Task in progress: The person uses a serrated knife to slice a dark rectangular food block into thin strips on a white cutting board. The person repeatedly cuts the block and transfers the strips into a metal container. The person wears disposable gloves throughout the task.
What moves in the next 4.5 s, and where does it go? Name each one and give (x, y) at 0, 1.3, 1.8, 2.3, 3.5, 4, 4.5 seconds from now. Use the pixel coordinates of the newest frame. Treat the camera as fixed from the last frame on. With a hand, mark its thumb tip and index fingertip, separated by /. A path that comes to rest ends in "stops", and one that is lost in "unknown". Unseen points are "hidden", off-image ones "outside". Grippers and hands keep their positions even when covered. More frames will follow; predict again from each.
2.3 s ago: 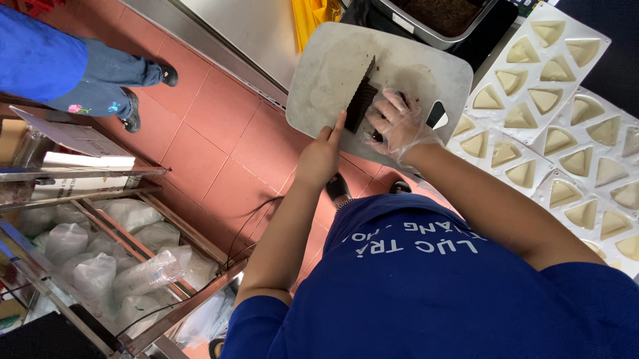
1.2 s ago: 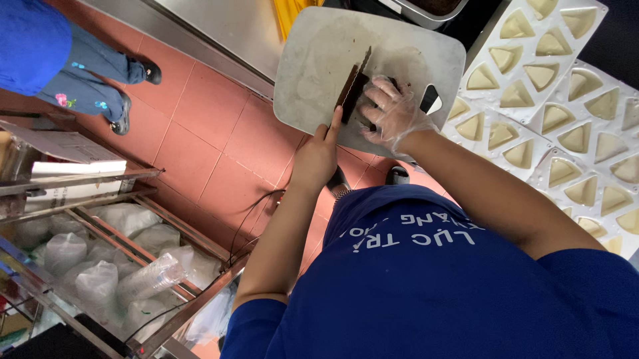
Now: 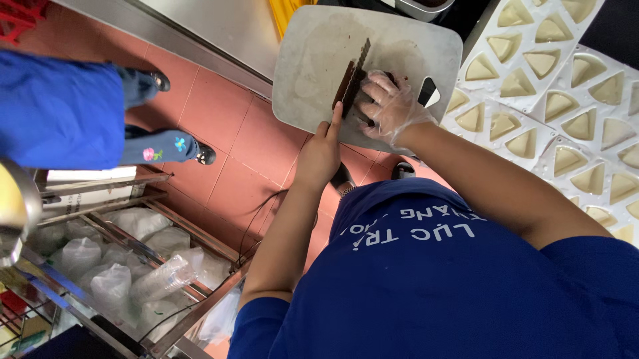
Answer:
serrated crinkle-cut knife: (352, 80) (345, 86) outside (378, 114) (378, 108) (378, 101) (341, 84)
dark jelly block: (375, 98) hidden (386, 112) (387, 118) (403, 115) (399, 112) (408, 124)
dark crinkled jelly strip: (343, 84) (357, 76) hidden hidden hidden hidden hidden
thin brown jelly sliver: hidden hidden hidden hidden hidden (368, 100) (335, 83)
left hand: (333, 142)/(335, 104) (333, 136)/(327, 104) (340, 46)/outside (363, 185)/(361, 144) (356, 174)/(358, 135) (357, 168)/(361, 126) (326, 141)/(334, 112)
right hand: (363, 130)/(364, 105) (357, 126)/(365, 87) (413, 24)/(426, 27) (388, 119)/(392, 89) (399, 110)/(409, 88) (403, 111)/(406, 88) (399, 119)/(397, 96)

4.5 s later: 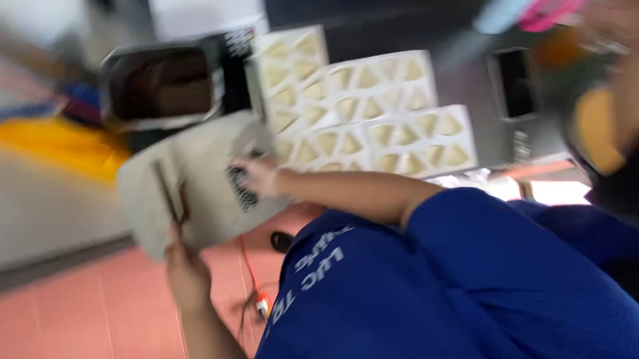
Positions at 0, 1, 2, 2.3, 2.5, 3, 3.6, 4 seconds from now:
serrated crinkle-cut knife: (168, 198) (227, 189) (214, 196) (211, 193) (211, 193) (210, 189) (193, 191) (197, 183)
dark jelly block: (243, 186) (236, 179) (224, 189) (201, 203) (200, 201) (197, 200) (194, 200) (192, 200)
left hand: (194, 247)/(180, 223) (249, 234)/(228, 212) (253, 247)/(221, 225) (256, 240)/(223, 219) (252, 242)/(221, 218) (246, 236)/(216, 211) (229, 251)/(200, 221) (237, 239)/(205, 211)
right hand: (247, 180)/(233, 166) (237, 201)/(224, 171) (262, 176)/(229, 165) (238, 187)/(210, 169) (238, 186)/(207, 165) (234, 202)/(206, 164) (237, 206)/(211, 183) (238, 202)/(214, 177)

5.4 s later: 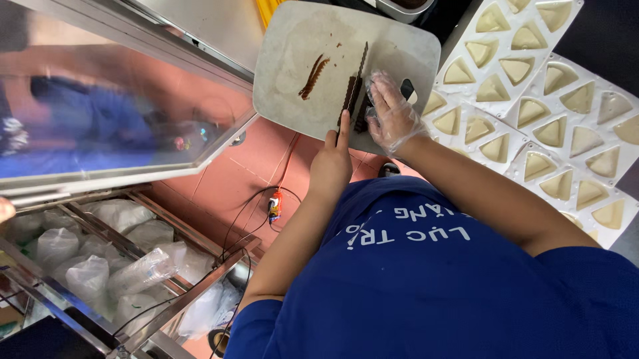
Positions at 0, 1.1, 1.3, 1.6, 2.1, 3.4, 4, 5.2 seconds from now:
serrated crinkle-cut knife: (355, 85) (313, 59) (342, 83) (365, 101) (362, 92) (358, 80) (359, 79) (351, 86)
dark jelly block: (365, 108) (362, 104) (363, 100) (366, 105) (371, 110) (385, 115) stops
dark crinkled jelly strip: (348, 97) (304, 65) stops
left hand: (339, 156)/(342, 111) (291, 127)/(300, 86) (321, 157)/(326, 112) (344, 169)/(347, 130) (342, 155)/(343, 117) (334, 150)/(343, 109) (337, 151)/(343, 108) (330, 152)/(335, 111)
right hand: (372, 121)/(373, 86) (376, 116)/(378, 98) (375, 119)/(377, 95) (375, 120)/(377, 87) (366, 124)/(370, 88) (367, 130)/(367, 101) stops

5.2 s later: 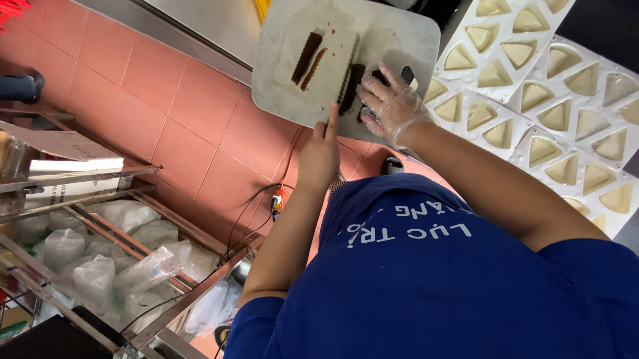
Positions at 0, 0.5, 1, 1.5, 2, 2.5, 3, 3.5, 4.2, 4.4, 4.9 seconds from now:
serrated crinkle-cut knife: (346, 77) (343, 75) (306, 66) (356, 86) outside (311, 69) (286, 107) (285, 120) (317, 105) (353, 100) (376, 89)
dark jelly block: (370, 98) (373, 97) (397, 81) stops
dark crinkled jelly strip: (306, 57) (306, 57) (319, 62) (367, 73) hidden hidden hidden hidden hidden hidden hidden
dark crinkled jelly strip: (352, 88) (352, 88) (354, 89) (376, 78) hidden hidden hidden hidden hidden hidden hidden
thin brown jelly sliver: hidden hidden hidden hidden (374, 86) (374, 86) (374, 86) (359, 92) hidden hidden hidden
left hand: (327, 145)/(331, 102) (322, 144)/(325, 100) (292, 109)/(287, 83) (344, 135)/(341, 107) (358, 14)/outside (291, 112)/(290, 84) (272, 151)/(266, 124) (273, 164)/(266, 138) (297, 155)/(294, 130) (333, 158)/(334, 139) (346, 160)/(355, 120)
right hand: (364, 119)/(362, 89) (365, 122)/(362, 91) (349, 122)/(360, 91) (365, 91)/(374, 60) outside (378, 75)/(378, 73) (367, 75)/(363, 69) (389, 94)/(381, 85) outside (423, 63)/(424, 62) (387, 103)/(385, 104)

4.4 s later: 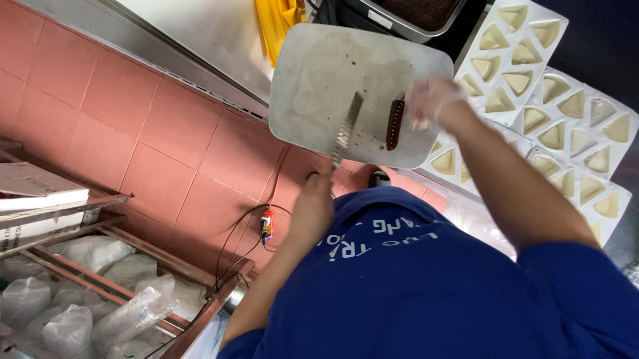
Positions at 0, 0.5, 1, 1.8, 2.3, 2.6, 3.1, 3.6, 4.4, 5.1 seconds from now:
serrated crinkle-cut knife: (345, 133) (368, 122) (368, 129) (317, 93) (344, 103) (345, 95) (346, 93) (350, 90) (343, 92) (337, 101)
dark jelly block: (394, 124) (394, 124) (388, 139) (395, 140) (393, 149) (391, 150) hidden hidden hidden (396, 155)
dark crinkled jelly strip: hidden hidden hidden (351, 108) (351, 108) (351, 108) (351, 108) (351, 108) (351, 108) (344, 95)
left hand: (329, 189)/(329, 170) (341, 190)/(349, 152) (336, 194)/(350, 157) (302, 161)/(303, 125) (325, 172)/(330, 130) (325, 165)/(330, 124) (331, 163)/(334, 121) (334, 159)/(336, 117) (327, 162)/(329, 120) (318, 169)/(322, 126)
right hand: (410, 95)/(411, 93) (378, 133)/(376, 133) (378, 120)/(381, 120) (374, 127)/(377, 126) (365, 139)/(369, 113) (367, 136)/(369, 116) (358, 142)/(356, 111) (357, 143)/(352, 112) (359, 145)/(353, 114) (382, 137)/(374, 125)

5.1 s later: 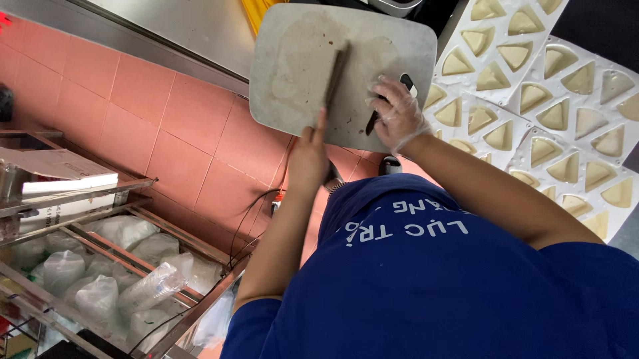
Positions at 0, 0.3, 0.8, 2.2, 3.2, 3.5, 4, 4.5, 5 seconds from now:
serrated crinkle-cut knife: (332, 82) (303, 74) (329, 93) (353, 96) (355, 93) (339, 98) (322, 88) (314, 96) (326, 90)
dark jelly block: (374, 117) (366, 114) (356, 110) (358, 103) (360, 103) (352, 113) (349, 114) (360, 89) (363, 89)
dark crinkled jelly strip: (338, 73) (299, 69) stops
left hand: (316, 152)/(318, 107) (285, 140)/(291, 100) (314, 162)/(314, 123) (337, 164)/(336, 126) (339, 155)/(337, 120) (326, 150)/(320, 118) (305, 151)/(306, 120) (307, 163)/(305, 128) (319, 153)/(315, 116)
right hand: (380, 118)/(371, 105) (376, 113)/(362, 102) (366, 98)/(358, 92) (362, 119)/(364, 97) (361, 117)/(363, 93) (359, 115)/(348, 97) (354, 127)/(348, 100) (339, 133)/(333, 107) (341, 134)/(333, 99)

